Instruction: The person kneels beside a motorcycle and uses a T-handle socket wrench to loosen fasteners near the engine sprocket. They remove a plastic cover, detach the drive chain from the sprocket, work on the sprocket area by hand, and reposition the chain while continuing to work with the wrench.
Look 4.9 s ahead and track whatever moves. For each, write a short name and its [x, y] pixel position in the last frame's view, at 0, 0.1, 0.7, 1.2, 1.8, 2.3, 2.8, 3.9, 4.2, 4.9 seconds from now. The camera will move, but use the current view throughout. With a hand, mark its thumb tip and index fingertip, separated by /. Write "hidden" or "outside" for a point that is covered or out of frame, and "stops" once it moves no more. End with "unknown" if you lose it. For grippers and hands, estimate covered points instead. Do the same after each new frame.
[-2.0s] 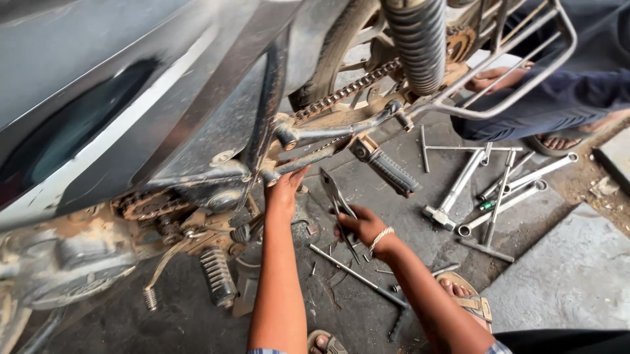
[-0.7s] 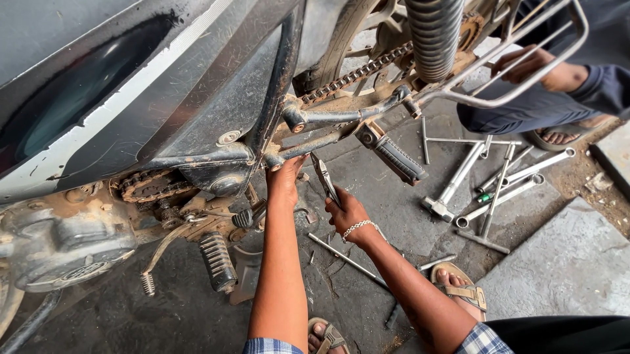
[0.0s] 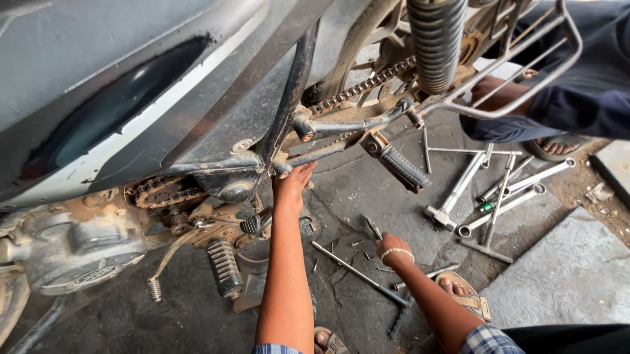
metal pliers: [375, 231] [377, 249] stops
left hand: [306, 165]/[309, 165] [305, 165]/[308, 163] [308, 162]/[306, 156] [306, 165]/[305, 160] [306, 164]/[299, 158] [307, 163]/[299, 157] [308, 163]/[301, 157] [311, 163]/[297, 158] [310, 157]/[303, 152] [304, 171]/[292, 170]
right hand: [375, 238]/[378, 228] [366, 222]/[370, 216] [327, 165]/[325, 159] [332, 187]/[331, 185] [322, 162]/[321, 164] [322, 162]/[321, 165] [324, 166]/[323, 168] [329, 157]/[329, 159] [329, 157]/[327, 160] [334, 168]/[344, 161]

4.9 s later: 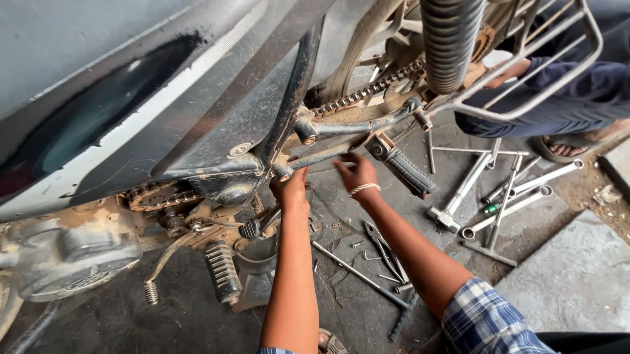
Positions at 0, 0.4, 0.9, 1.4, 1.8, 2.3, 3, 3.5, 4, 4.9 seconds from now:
rusty drive chain: [320, 153] [310, 167] [301, 175] [287, 175] [285, 168] [302, 164] [334, 155] [339, 170] [252, 207] [274, 186]
left hand: [305, 167]/[292, 166] [309, 168]/[304, 171] [312, 172]/[308, 177] [302, 181]/[306, 180] [322, 317]/[318, 283] [324, 323]/[321, 275] [335, 329]/[332, 280] [337, 336]/[336, 291] [339, 330]/[336, 297] [338, 328]/[335, 293]
right hand: [335, 163]/[346, 156] [315, 164]/[316, 167] [330, 152]/[330, 152] [293, 175]/[298, 169] [296, 159]/[297, 161] [315, 158]/[314, 161] [373, 148]/[372, 150] [373, 168]/[371, 166] [249, 198]/[247, 172] [297, 169]/[294, 153]

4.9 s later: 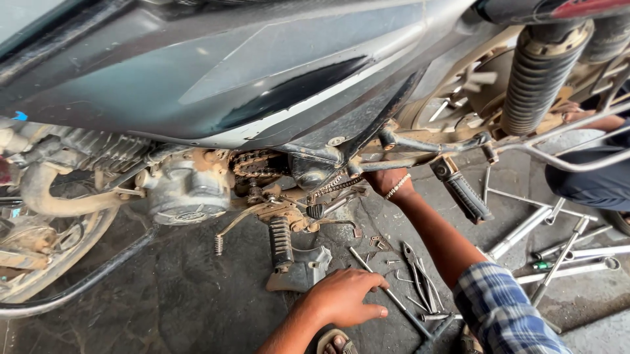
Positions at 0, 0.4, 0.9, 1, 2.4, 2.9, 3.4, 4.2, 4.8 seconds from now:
rusty drive chain: [340, 185] [345, 181] [345, 183] [336, 176] [359, 148] [413, 168] [405, 181] [390, 183] [391, 202]
left hand: [383, 315]/[383, 287] [354, 209]/[348, 206] [472, 119]/[469, 110] [465, 112]/[463, 102] [444, 100]/[431, 87] [427, 133]/[407, 128] [453, 108]/[433, 106] [468, 128]/[436, 112] [456, 252]/[461, 225]
right hand: [365, 175]/[365, 160] [361, 180]/[366, 175] [358, 182]/[366, 170] [358, 182]/[367, 169] [368, 168]/[368, 153] [466, 166]/[459, 157] [432, 193]/[429, 180] [462, 188]/[456, 183] [412, 191]/[413, 187]

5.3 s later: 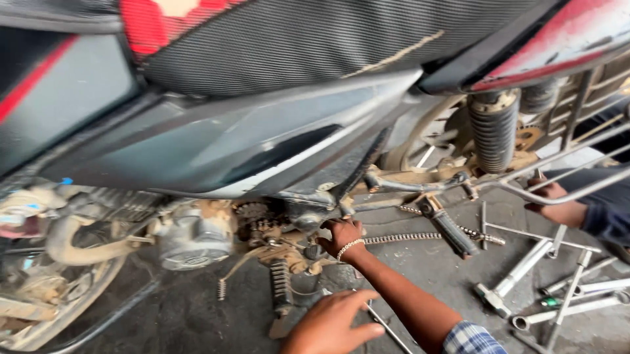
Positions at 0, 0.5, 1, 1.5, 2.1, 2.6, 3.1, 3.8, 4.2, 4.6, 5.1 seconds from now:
metal pliers: [406, 304] [406, 304] [406, 304] [406, 304] [406, 304] [406, 304] [406, 304] [406, 304] [392, 303] [424, 292] [424, 292]
rusty drive chain: [389, 238] [400, 237] [398, 242] [377, 226] [412, 232] [408, 222] [402, 241] [390, 251] [401, 248] stops
T-handle socket wrench with dark grip: [391, 334] [391, 334] [391, 334] [391, 334] [391, 334] [391, 334] [391, 334] [391, 334] [391, 334] [378, 336] [368, 311]
left hand: [380, 333]/[375, 298] [382, 345]/[381, 305] [356, 287]/[344, 278] [359, 313]/[356, 288] [363, 306]/[360, 284] [357, 310]/[354, 284] [339, 329]/[339, 302] [335, 309]/[327, 270] [347, 306]/[339, 274] [339, 299]/[329, 271] [301, 250]/[291, 242]
right hand: [319, 239]/[326, 228] [340, 211]/[349, 220] [328, 221]/[329, 222] [383, 208]/[382, 208] [434, 223]/[435, 223] [463, 236]/[470, 228] [438, 247]/[442, 249] [392, 284]/[391, 262] [401, 328]/[409, 312] outside/[400, 347] [393, 323]/[394, 310]

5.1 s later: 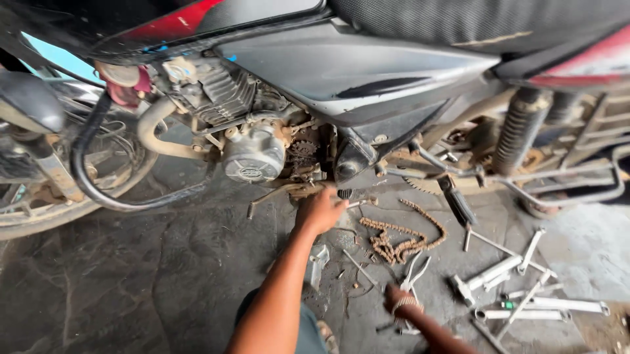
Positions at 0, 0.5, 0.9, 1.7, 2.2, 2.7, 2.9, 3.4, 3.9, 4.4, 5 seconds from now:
T-handle socket wrench with dark grip: [372, 279] [394, 300] outside [342, 268] [359, 243] [378, 251] [355, 232] [347, 229] [349, 222] stops
left hand: [350, 203]/[338, 198] [337, 207]/[324, 196] [297, 259]/[281, 238] [269, 221]/[256, 200] [276, 221]/[265, 220] [334, 178]/[324, 165] [327, 180]/[319, 168] [328, 172]/[332, 166] [331, 173]/[334, 164] [329, 173]/[329, 162] [398, 314]/[373, 297]
right hand: [386, 298]/[389, 288] [382, 285]/[402, 293] [383, 307]/[392, 307] [409, 284]/[393, 292] [406, 285]/[392, 278] [347, 290]/[342, 288] [342, 297]/[335, 286] [339, 291]/[333, 283] [347, 285]/[334, 281] [353, 278]/[333, 286] [344, 275]/[334, 279]

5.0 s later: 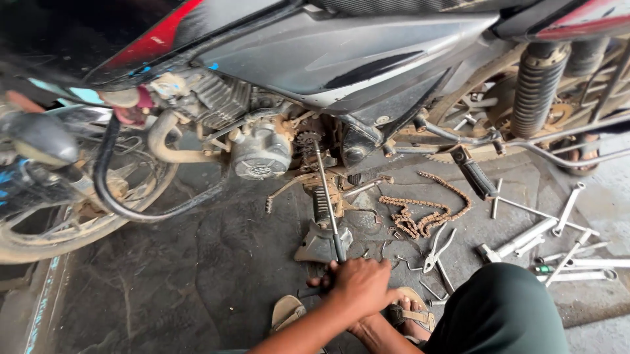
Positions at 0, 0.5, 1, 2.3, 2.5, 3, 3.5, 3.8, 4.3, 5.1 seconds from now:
T-handle socket wrench with dark grip: [331, 211] [339, 210] [329, 211] [328, 219] [327, 221] [331, 223] [332, 222] [340, 225] [338, 198] [344, 213]
left hand: [402, 297]/[377, 282] [391, 261]/[379, 272] [319, 252]/[318, 245] [329, 220]/[327, 223] [329, 220]/[327, 220] [328, 218]/[325, 217] [325, 214]/[321, 212] [326, 214]/[323, 211] [335, 211]/[318, 188] [349, 219]/[348, 214]
right hand: [346, 262]/[336, 267] [367, 261]/[359, 252] [338, 302]/[349, 230] [323, 257]/[327, 255] [322, 245]/[327, 251] [325, 244]/[328, 250] [323, 234]/[323, 239] [330, 246]/[338, 246] unknown

